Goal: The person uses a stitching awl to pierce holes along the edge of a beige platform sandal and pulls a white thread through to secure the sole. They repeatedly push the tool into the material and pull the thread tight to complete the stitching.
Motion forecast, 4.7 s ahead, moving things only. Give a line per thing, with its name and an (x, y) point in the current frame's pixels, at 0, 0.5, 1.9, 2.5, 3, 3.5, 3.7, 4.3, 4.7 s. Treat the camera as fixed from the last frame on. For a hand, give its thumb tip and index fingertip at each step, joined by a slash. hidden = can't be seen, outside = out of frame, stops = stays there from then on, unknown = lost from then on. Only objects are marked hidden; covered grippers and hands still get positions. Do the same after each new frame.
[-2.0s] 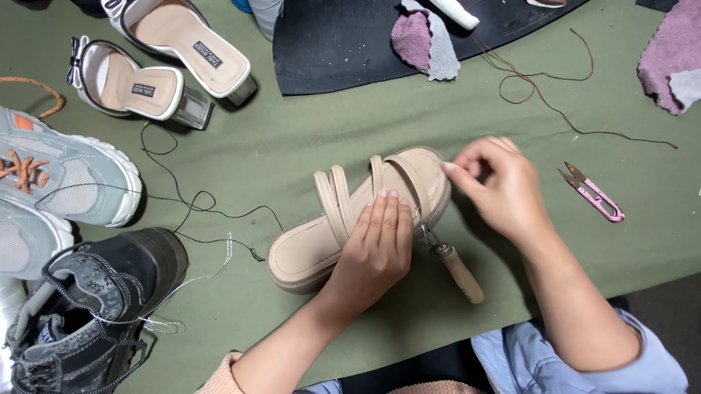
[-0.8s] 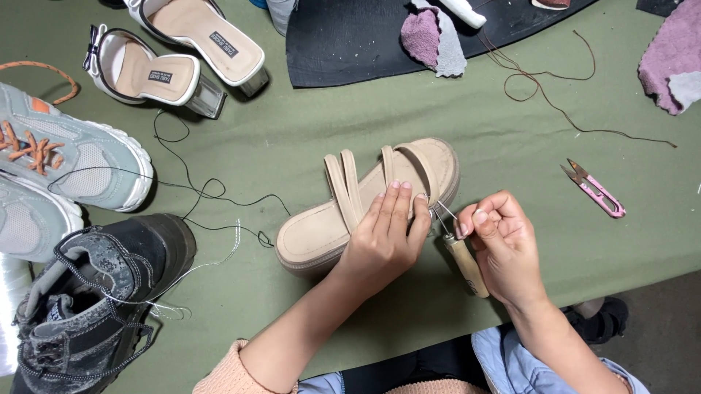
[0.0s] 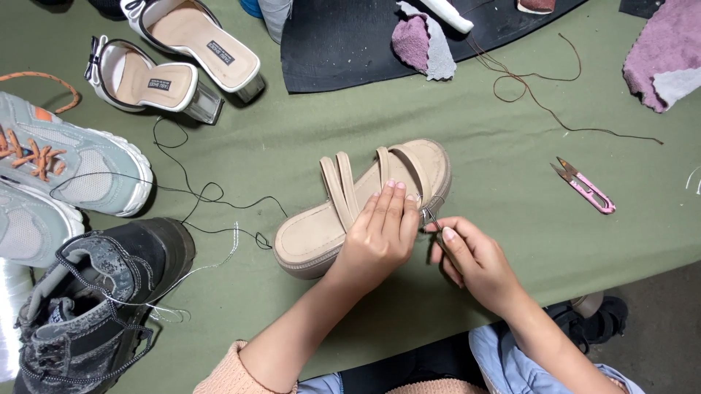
beige platform sandal: (361, 208) (359, 208) (364, 201) (360, 192) (355, 188) (355, 186) (354, 182) (353, 181) (352, 174)
wooden-handled stitching awl: (450, 253) (446, 256) (449, 258) (441, 246) (439, 257) (445, 257) (443, 255) (444, 253) (520, 275)
white stitching thread: (427, 213) (423, 219) (420, 225) (415, 214) (413, 215) (413, 216) (412, 215) (408, 212) (410, 183)
left hand: (411, 206)/(409, 200) (394, 200)/(400, 191) (391, 196)/(401, 179) (383, 183)/(389, 157) (378, 174)/(385, 151) (378, 173)/(385, 152) (381, 176)/(381, 147) (381, 175)/(382, 147) (373, 166)/(376, 136)
right hand: (450, 230)/(430, 229) (442, 232)/(431, 255) (435, 243)/(433, 252) (431, 226)/(421, 239) (431, 230)/(418, 243) (431, 237)/(428, 249) (433, 235)/(429, 244) (430, 246)/(446, 247) (512, 269)/(499, 272)

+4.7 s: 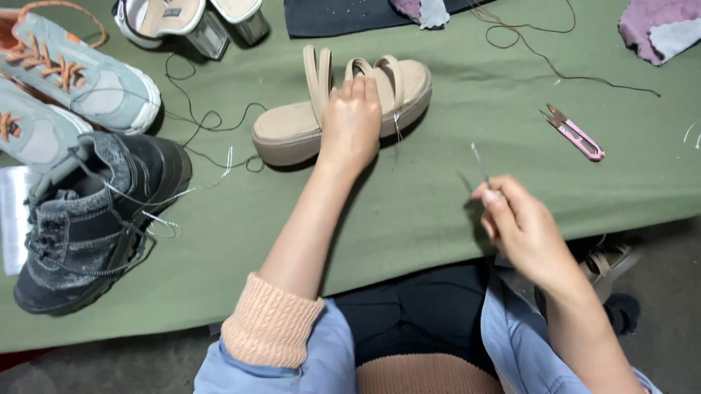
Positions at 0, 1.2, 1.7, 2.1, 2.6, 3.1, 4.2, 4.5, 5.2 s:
wooden-handled stitching awl: (494, 199) (481, 156) (481, 156) (481, 156) (481, 156) (481, 156) (474, 158) (443, 169) (434, 166)
white stitching thread: (398, 126) (400, 141) (402, 140) (402, 138) (402, 138) (407, 136) (400, 138) stops
left hand: (363, 107)/(366, 75) (368, 111)/(372, 85) (368, 110)/(372, 85) (368, 111)/(373, 85) (368, 112)/(373, 86) (368, 113)/(373, 87) (367, 113)/(372, 87) (365, 115)/(371, 86) (366, 123)/(371, 86)
right hand: (486, 194)/(475, 201) (401, 140)/(405, 142) (406, 132)/(407, 139) (402, 137)/(405, 141) (406, 134)/(406, 139) (411, 130)/(410, 138) (447, 160)/(445, 144) (425, 162)/(422, 158) (419, 156)/(415, 157)

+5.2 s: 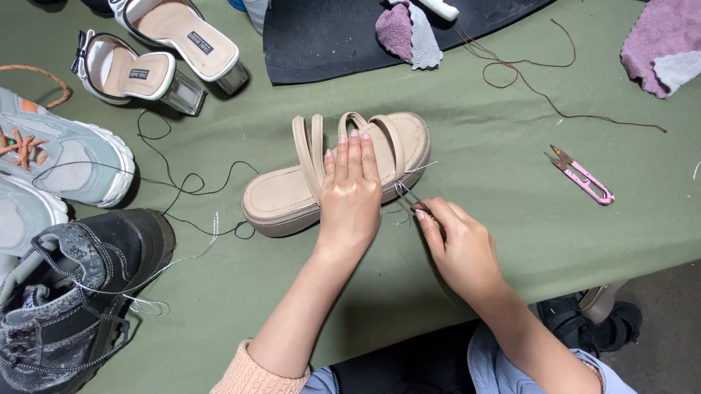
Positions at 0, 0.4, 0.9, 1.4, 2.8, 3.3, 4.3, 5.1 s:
beige platform sandal: (336, 176) (336, 176) (336, 173) (338, 176) (342, 180) (342, 189) stops
wooden-handled stitching awl: (438, 224) (436, 222) (442, 216) (496, 188) (515, 188) stops
white stitching thread: (399, 189) (398, 186) (399, 179) (402, 202) (406, 202) (410, 226) (396, 220) (412, 231)
left hand: (361, 175)/(365, 138) (359, 180)/(365, 136) (357, 188)/(362, 134) (359, 184)/(366, 138) (364, 168)/(369, 142) (379, 238)/(374, 228) (393, 224)/(397, 224) (408, 231)/(411, 226)
right hand: (422, 214)/(417, 211) (411, 210)/(417, 214) (418, 199)/(423, 204) (476, 182)/(486, 172) (420, 196)/(416, 224) (425, 244)/(424, 258) (419, 219)/(417, 225) (425, 252)/(426, 253)

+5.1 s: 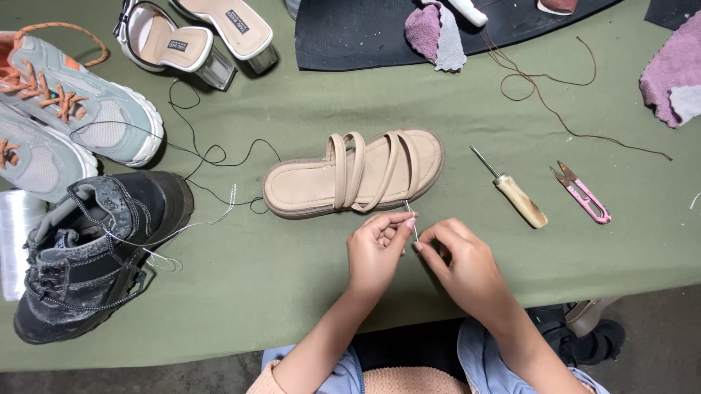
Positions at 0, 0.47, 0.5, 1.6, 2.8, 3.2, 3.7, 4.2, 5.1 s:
white stitching thread: (413, 223) (407, 213) (406, 214) (403, 222) (404, 214) (402, 211) (401, 207) (408, 206) (409, 210)
left hand: (409, 222)/(412, 218) (404, 224)/(408, 221) (403, 223)/(409, 221) (401, 210)/(411, 223) (405, 212)/(414, 220) (403, 213)/(414, 219) (405, 215)/(414, 218) (412, 219)/(418, 218) (408, 222)/(410, 218)
right hand: (422, 244)/(423, 245) (419, 215)/(413, 212) (421, 213)/(416, 210) (406, 211)/(397, 202) (413, 211)/(406, 203) (407, 211)/(406, 204) (412, 211)/(414, 211) (423, 210)/(419, 210) (430, 207)/(428, 206)

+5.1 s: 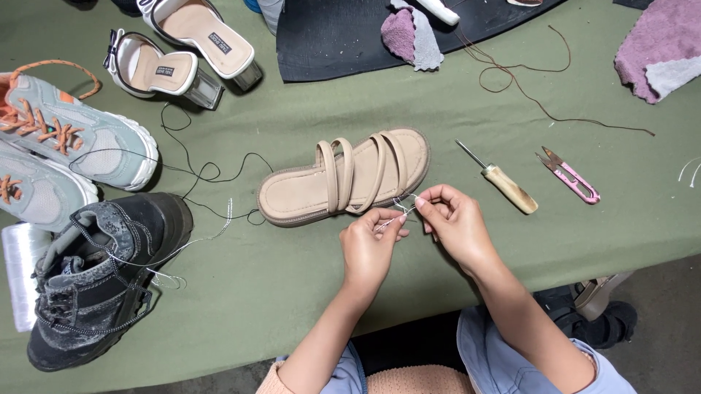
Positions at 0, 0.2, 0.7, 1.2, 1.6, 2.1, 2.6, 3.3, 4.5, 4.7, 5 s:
left hand: (401, 220)/(402, 216) (399, 224)/(401, 223) (404, 225)/(408, 225) (390, 221)/(390, 217) (395, 207)/(394, 204) (402, 208)/(399, 212) (396, 212)/(393, 213) (379, 225)/(375, 228) (385, 217)/(382, 219) stops
right hand: (421, 204)/(420, 203) (417, 202)/(416, 201) (422, 216)/(419, 209) (413, 212)/(409, 210) (416, 215)/(411, 214) (414, 214)/(410, 215) (414, 213)/(411, 210) (432, 201)/(430, 208) (414, 197)/(416, 206) stops

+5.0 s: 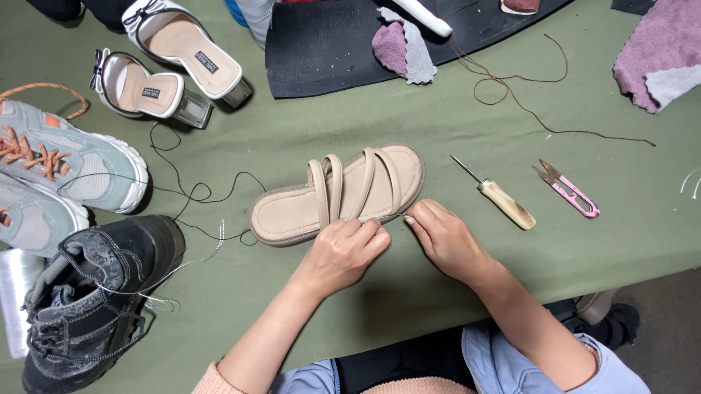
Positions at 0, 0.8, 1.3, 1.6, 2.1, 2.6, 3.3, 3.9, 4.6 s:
white stitching thread: (398, 217) (397, 216) (397, 219) (389, 221) (393, 233) (396, 227) (394, 220) stops
left hand: (377, 235)/(375, 235) (381, 236)/(374, 237) (384, 245)/(376, 250) (377, 249)/(370, 252) (409, 261)/(391, 248) (394, 232)/(393, 231) (389, 240)/(389, 229) (392, 229)/(383, 230) (358, 234)/(354, 239)
right hand: (407, 217)/(411, 226) (409, 217)/(412, 226) (414, 222)/(411, 231) (410, 232)/(402, 228) (396, 243)/(391, 240) (398, 236)/(395, 234) (404, 217)/(401, 213) (399, 236)/(396, 225) (421, 215)/(429, 218)

